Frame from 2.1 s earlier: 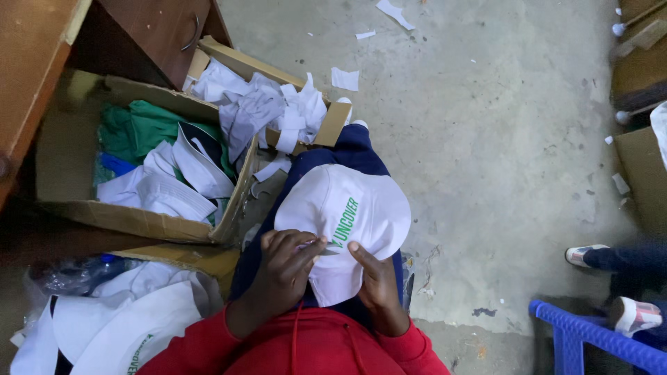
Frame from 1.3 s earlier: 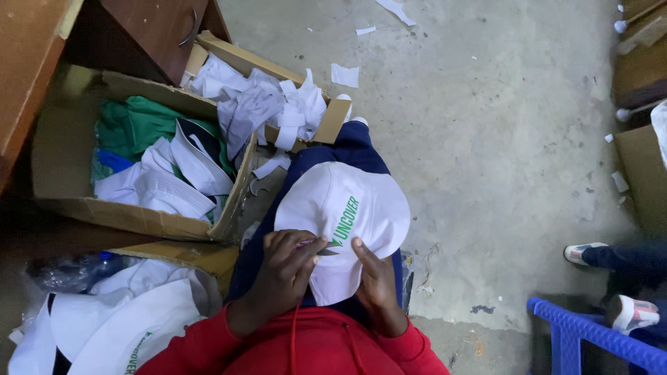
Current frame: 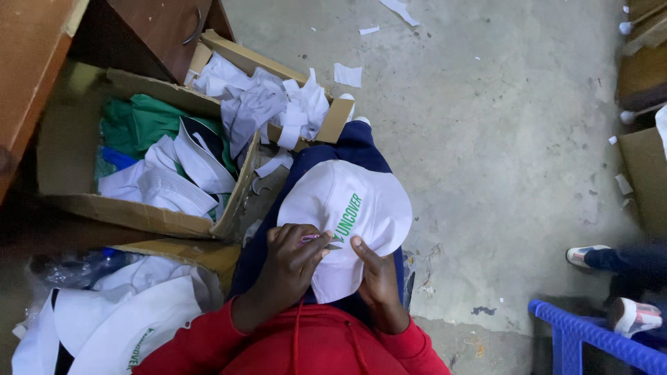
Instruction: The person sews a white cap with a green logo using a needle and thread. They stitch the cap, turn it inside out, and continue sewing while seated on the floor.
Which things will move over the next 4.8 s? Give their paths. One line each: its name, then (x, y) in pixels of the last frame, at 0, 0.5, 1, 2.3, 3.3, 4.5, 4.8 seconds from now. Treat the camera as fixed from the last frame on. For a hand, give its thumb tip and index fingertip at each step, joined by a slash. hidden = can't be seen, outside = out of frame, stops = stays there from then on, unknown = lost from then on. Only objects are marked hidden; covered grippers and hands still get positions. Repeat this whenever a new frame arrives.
left hand: (325, 257)/(332, 241) (324, 256)/(333, 244) (327, 255)/(333, 246) (316, 250)/(323, 232) (315, 250)/(326, 238) (316, 242)/(323, 233) (317, 241)/(324, 237)
right hand: (355, 244)/(354, 219) (354, 245)/(354, 218) (353, 245)/(346, 223) (344, 259)/(354, 226) (348, 263)/(341, 231) stops

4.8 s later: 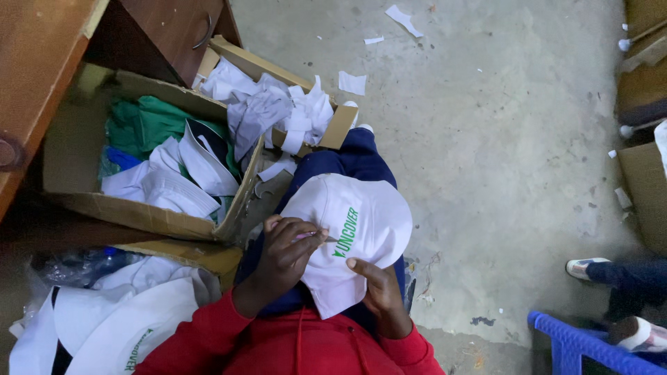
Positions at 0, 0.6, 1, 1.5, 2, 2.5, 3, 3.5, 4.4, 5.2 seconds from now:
left hand: (321, 245)/(329, 240) (326, 255)/(332, 241) (323, 255)/(331, 238) (328, 256)/(333, 239) (329, 256)/(335, 240) (329, 248)/(334, 241) (330, 250)/(333, 238) (328, 247)/(333, 244) (322, 252)/(327, 237) (322, 256)/(329, 240)
right hand: (348, 269)/(346, 236) (341, 265)/(348, 241) (339, 267)/(348, 234) (341, 268)/(345, 238) (342, 268)/(345, 234) (341, 268)/(344, 237) (341, 269)/(344, 237) (344, 269)/(342, 252) (343, 276)/(342, 239) (344, 276)/(335, 240)

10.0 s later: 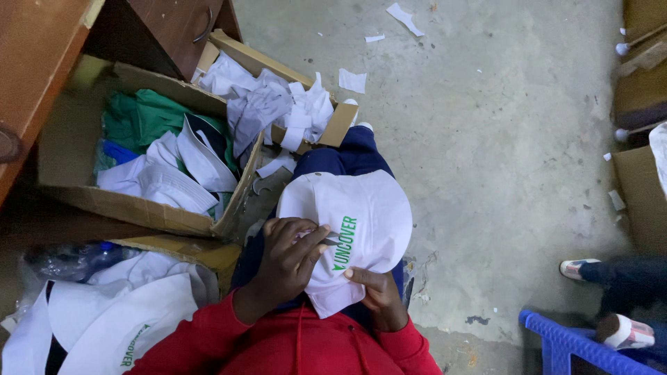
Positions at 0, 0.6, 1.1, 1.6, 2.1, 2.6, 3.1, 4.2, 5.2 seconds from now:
right hand: (345, 278)/(337, 241) (344, 279)/(334, 243) (343, 277)/(333, 244) (343, 278)/(332, 243) (342, 279)/(329, 245) (341, 284)/(330, 251) (345, 290)/(335, 254) (344, 292)/(326, 266) (346, 286)/(336, 247)

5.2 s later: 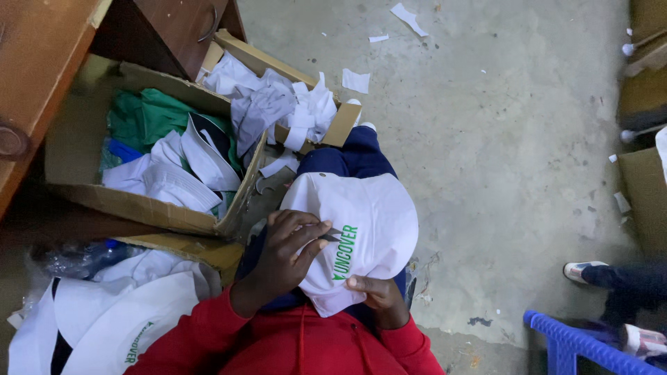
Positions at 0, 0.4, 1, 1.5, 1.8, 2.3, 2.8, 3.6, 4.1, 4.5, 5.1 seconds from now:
white hat with green logo: (348, 236) (348, 237) (347, 237) (347, 238) (347, 237) (347, 236) (347, 236) (335, 228) (341, 229) (337, 225) (312, 215)
small thread snips: (324, 234) (322, 237) (322, 237) (323, 237) (326, 234) (325, 230) (326, 230) (318, 242) (286, 210) (270, 199) (274, 194)
left hand: (325, 244)/(331, 231) (323, 248)/(329, 235) (322, 246)/(331, 233) (322, 247)/(331, 233) (318, 242)/(331, 235) (324, 238)/(332, 228) (325, 238)/(333, 229) (321, 254)/(332, 251) (287, 211)/(297, 177) (289, 190)/(293, 164) (313, 219)/(325, 200)
right hand: (348, 285)/(339, 246) (349, 284)/(335, 247) (348, 283)/(334, 246) (349, 283)/(338, 244) (347, 283)/(337, 248) (351, 280)/(341, 246) (352, 281)/(342, 245) (358, 247)/(343, 232) (363, 243)/(349, 233) (346, 247)/(344, 221) (320, 263)/(310, 245)

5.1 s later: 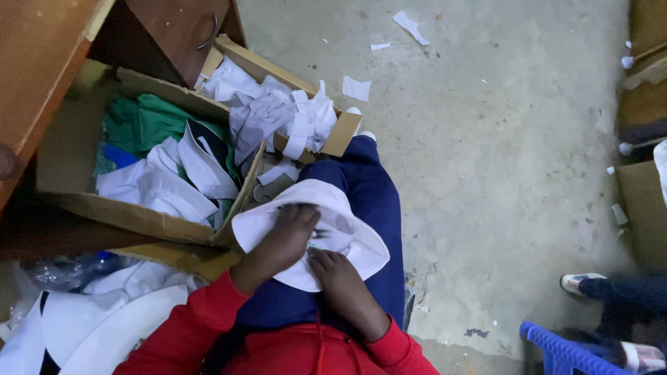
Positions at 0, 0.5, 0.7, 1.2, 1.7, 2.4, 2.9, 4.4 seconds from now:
white hat with green logo: (311, 233) (323, 216) (325, 222) (340, 232) (340, 229) (304, 226) (292, 221) (289, 220)
small thread snips: (273, 216) (276, 211) (277, 208) (328, 251) (308, 217) (301, 213) (295, 209) hidden
left hand: (312, 238)/(324, 218) (322, 244)/(329, 245) (307, 211)/(312, 214) (319, 249)/(336, 225) (323, 223)/(328, 224) (332, 225)/(329, 232) (323, 212)/(325, 212) (320, 233)/(314, 239)
right hand: (318, 283)/(308, 264) (337, 246)/(354, 231) (382, 216)/(362, 211) (365, 239)/(367, 234) (365, 229)/(380, 210) (334, 241)/(336, 243) (328, 234)/(328, 239) (319, 233)/(330, 236)

